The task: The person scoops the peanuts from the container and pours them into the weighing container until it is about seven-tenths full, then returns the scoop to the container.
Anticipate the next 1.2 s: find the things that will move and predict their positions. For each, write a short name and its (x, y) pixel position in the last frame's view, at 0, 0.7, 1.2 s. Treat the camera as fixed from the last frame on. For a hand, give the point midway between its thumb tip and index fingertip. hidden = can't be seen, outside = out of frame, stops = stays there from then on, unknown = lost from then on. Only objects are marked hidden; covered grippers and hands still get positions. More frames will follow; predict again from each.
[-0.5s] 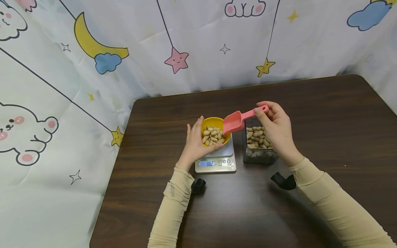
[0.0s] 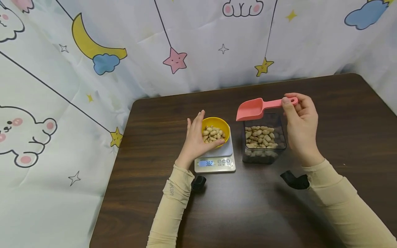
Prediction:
pink plastic scoop: (260, 107) (278, 117) (271, 128)
left hand: (215, 125) (249, 127) unknown
right hand: (287, 97) (308, 103) (293, 115)

